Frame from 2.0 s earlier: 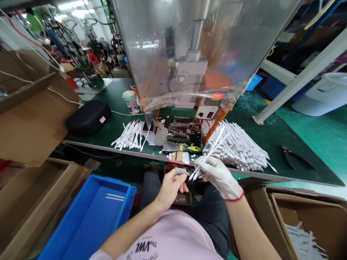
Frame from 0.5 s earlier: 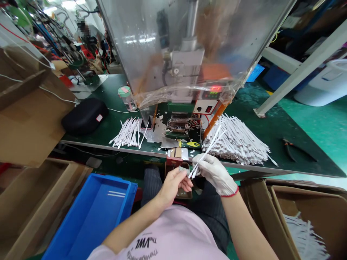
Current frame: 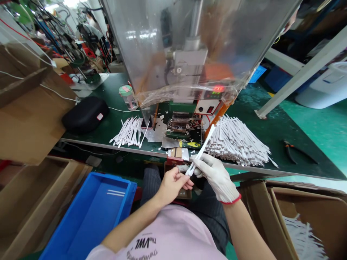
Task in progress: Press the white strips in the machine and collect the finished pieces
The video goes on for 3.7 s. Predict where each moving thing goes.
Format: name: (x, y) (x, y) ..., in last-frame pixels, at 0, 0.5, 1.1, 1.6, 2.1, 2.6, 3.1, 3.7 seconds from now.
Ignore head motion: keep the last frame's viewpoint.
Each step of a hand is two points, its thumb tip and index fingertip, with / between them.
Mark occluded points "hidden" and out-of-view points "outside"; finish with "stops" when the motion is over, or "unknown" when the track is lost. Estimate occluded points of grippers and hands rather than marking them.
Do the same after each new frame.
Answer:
pair of white strips: (202, 152) (203, 152) (205, 153) (206, 154) (204, 152) (199, 153) (194, 155) (181, 147)
left hand: (193, 175)/(186, 178) (189, 175)/(186, 178) (192, 179)/(187, 180) (192, 178)/(188, 179) (191, 180)/(186, 180) (191, 177)/(184, 179) (190, 180)/(189, 187) (185, 162)/(186, 172)
right hand: (193, 159)/(191, 162) (194, 159)/(191, 160) (193, 164)/(192, 165) (194, 164)/(193, 165) (193, 163)/(191, 164) (189, 165)/(187, 166) (188, 162)/(185, 164) unknown

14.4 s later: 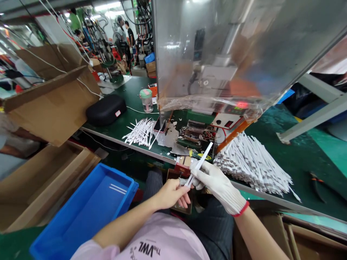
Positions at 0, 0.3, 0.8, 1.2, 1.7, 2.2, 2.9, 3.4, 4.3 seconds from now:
pair of white strips: (200, 164) (199, 163) (193, 157) (193, 155) (193, 155) (192, 156) (192, 158) (192, 158) (192, 198)
left hand: (192, 186)/(188, 194) (193, 187)/(192, 191) (196, 177)/(197, 182) (196, 172)/(195, 183) (195, 172)/(195, 183) (196, 168)/(199, 181) (194, 166)/(198, 182) (194, 166)/(199, 182) (176, 209)/(168, 224)
right hand: (190, 169)/(189, 169) (190, 168)/(190, 169) (190, 154)/(192, 158) (191, 151)/(190, 155) (190, 150)/(191, 153) (191, 148)/(190, 151) (192, 141)/(193, 143) (191, 140)/(191, 143) unknown

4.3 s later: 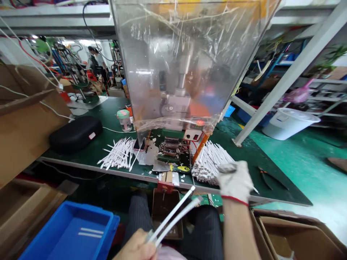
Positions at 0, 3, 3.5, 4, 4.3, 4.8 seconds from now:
pair of white strips: hidden hidden hidden (236, 154) (244, 153) (198, 171)
left hand: (159, 233)/(154, 256) (128, 150)/(126, 147) (146, 188)/(147, 184) (169, 210)/(172, 211) (178, 219)/(180, 222) (190, 193)/(190, 203)

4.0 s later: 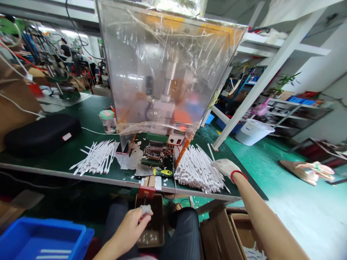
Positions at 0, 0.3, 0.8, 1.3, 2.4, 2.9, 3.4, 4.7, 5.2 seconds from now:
pair of white strips: (213, 157) (218, 156) (179, 174) (170, 176) (155, 173) (154, 174) (155, 176) (155, 181) (152, 212)
left hand: (150, 215)/(152, 216) (158, 224)/(160, 227) (170, 196)/(170, 206) (164, 198)/(162, 211) (157, 190)/(157, 205) (157, 190)/(157, 204) (157, 184)/(161, 199) (156, 194)/(159, 209) (140, 234)/outside
right hand: (212, 164)/(214, 169) (214, 162)/(216, 168) (169, 181)/(168, 185) (162, 181)/(162, 183) (153, 169)/(154, 174) (152, 169)/(153, 173) (154, 160)/(153, 163) (154, 162)/(153, 166) (189, 162)/(188, 171)

